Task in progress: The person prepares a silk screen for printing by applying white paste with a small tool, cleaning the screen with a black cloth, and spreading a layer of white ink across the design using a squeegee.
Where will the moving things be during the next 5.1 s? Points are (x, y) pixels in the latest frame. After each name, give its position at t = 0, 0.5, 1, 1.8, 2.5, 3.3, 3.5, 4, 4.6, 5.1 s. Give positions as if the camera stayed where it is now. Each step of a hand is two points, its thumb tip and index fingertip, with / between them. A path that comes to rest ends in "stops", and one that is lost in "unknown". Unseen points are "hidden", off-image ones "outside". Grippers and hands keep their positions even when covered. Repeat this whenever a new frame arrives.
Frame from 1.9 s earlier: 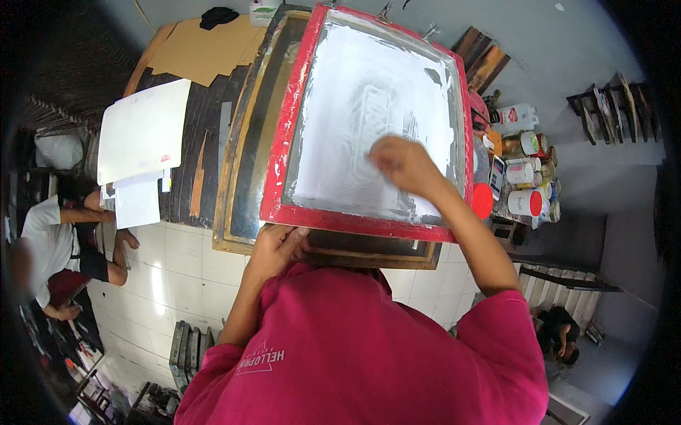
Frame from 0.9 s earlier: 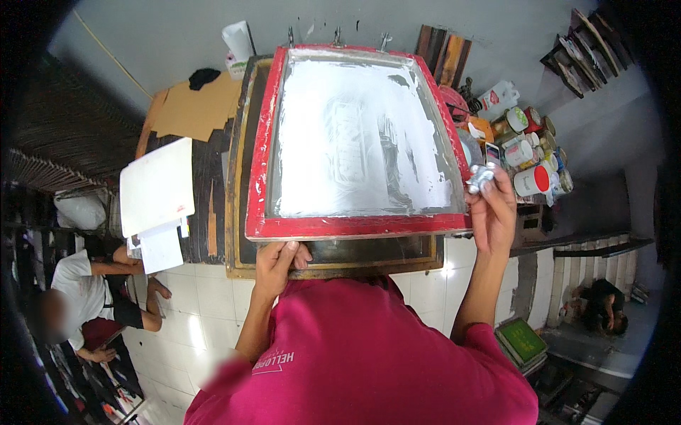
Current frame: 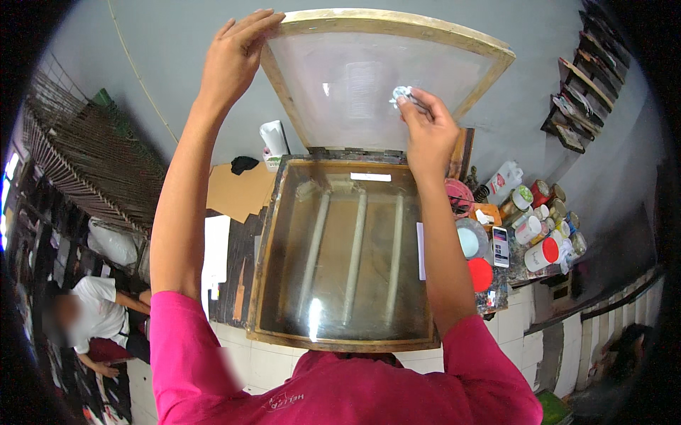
red-edged wooden silk screen: (372, 85) (349, 78) (346, 80) (344, 83) (349, 84) (351, 84) (351, 86) (347, 84) stops
small white wiping wad: (402, 97) (382, 62) (375, 67) (353, 70) (372, 65) (381, 65) (383, 83) (367, 91) (375, 105) (358, 97)
left hand: (267, 33)/(281, 15) (271, 33)/(290, 10) (275, 34)/(288, 10) (275, 38)/(288, 14) (276, 39)/(289, 17) (278, 39)/(292, 13) stops
right hand: (402, 101)/(409, 91) (381, 65)/(387, 63) (374, 69)/(379, 66) (358, 76)/(359, 73) (374, 75)/(377, 71) (384, 70)/(390, 67) (385, 82)/(389, 79) (375, 91)/(379, 88) (379, 106)/(381, 105) (368, 99)/(371, 97)

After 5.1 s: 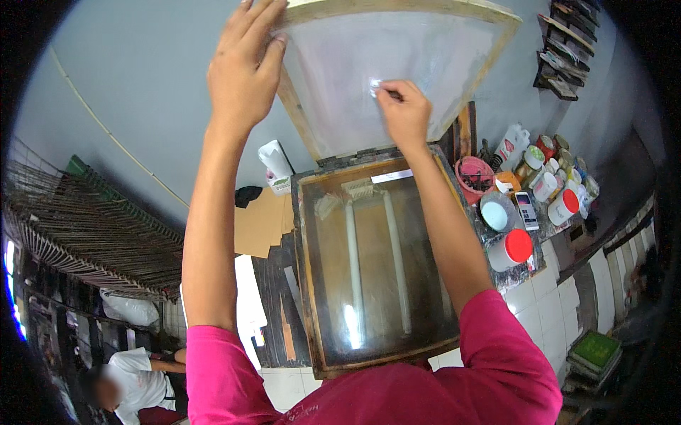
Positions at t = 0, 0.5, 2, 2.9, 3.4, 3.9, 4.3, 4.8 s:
small white wiping wad: (376, 86) (363, 85) (379, 104) (379, 104) (388, 92) (400, 92) (377, 104) (391, 76)
right hand: (388, 86)/(390, 83) (373, 85)/(374, 82) (377, 109)/(379, 106) (381, 108)/(384, 109) (388, 99)/(390, 98) (399, 98)/(400, 97) (387, 105)/(388, 102) (391, 89)/(392, 86)

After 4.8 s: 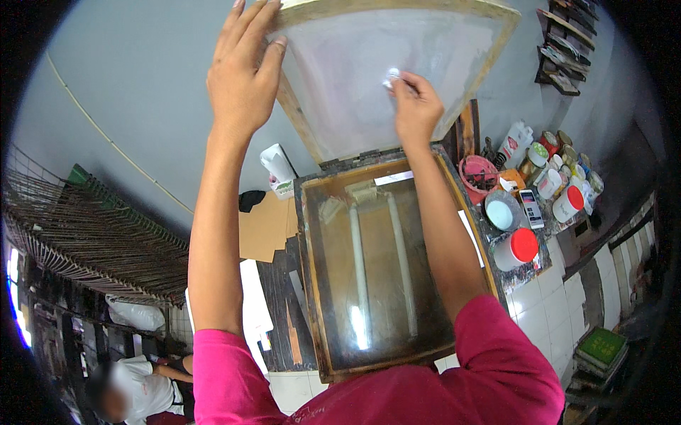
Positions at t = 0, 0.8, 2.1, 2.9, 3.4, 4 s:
red-edged wooden silk screen: (379, 78) hidden (378, 79) (380, 76) (396, 78) (429, 105)
small white wiping wad: (392, 78) (392, 67) (390, 109) (378, 94) (407, 73) (475, 177)
right hand: (392, 91)/(393, 87) (397, 66)/(400, 63) (385, 114)/(387, 110) (383, 102)/(384, 98) (406, 79)/(407, 78) (478, 179)/(478, 175)

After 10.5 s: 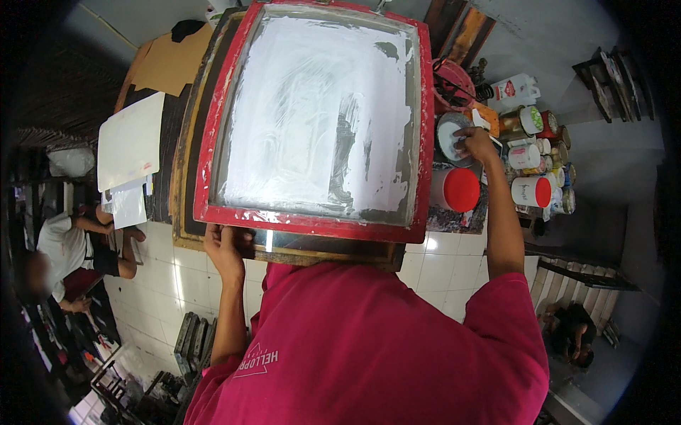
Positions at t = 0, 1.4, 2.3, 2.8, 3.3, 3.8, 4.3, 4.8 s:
red-edged wooden silk screen: (319, 115) (319, 116) (313, 113) (317, 108) (282, 112) (281, 110) (287, 103) (304, 108)
small white wiping wad: (461, 143) (469, 129) (334, 73) (298, 77) (315, 74) (334, 83) (400, 78) (299, 126)
left hand: (227, 222)/(231, 217) (227, 221)/(230, 218) (230, 223)/(237, 223) (235, 231)/(239, 235) (246, 235)/(257, 229) (262, 228)/(271, 219) (252, 234)/(263, 230) (237, 228)/(243, 235)
right hand: (461, 144)/(456, 140) (473, 132)/(467, 128) (334, 76)/(332, 70) (311, 79)/(307, 78) (316, 77)/(322, 77) (344, 83)/(341, 74) (398, 81)/(395, 77) (306, 126)/(299, 120)

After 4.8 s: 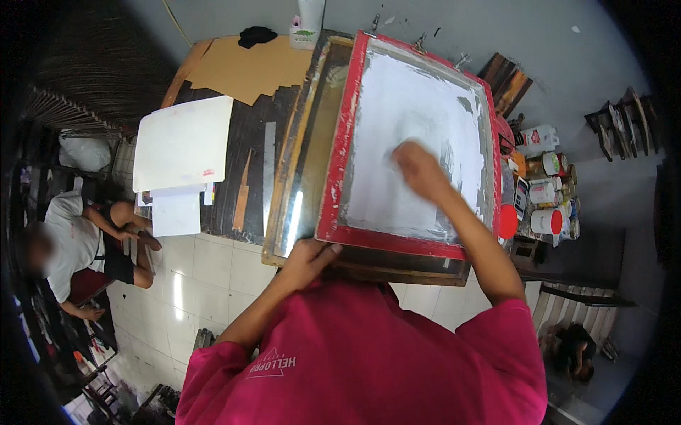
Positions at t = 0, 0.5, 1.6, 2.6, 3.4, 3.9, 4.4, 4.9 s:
small white wiping wad: (396, 159) (421, 156) (433, 180) (397, 191) (449, 174) (407, 166) (403, 122) (425, 98)
right hand: (402, 161)/(397, 155) (426, 159)/(419, 155) (436, 181)/(434, 177) (405, 196)/(399, 189) (449, 183)/(449, 176) (424, 170)/(415, 162) (418, 125)/(410, 117) (422, 105)/(414, 97)

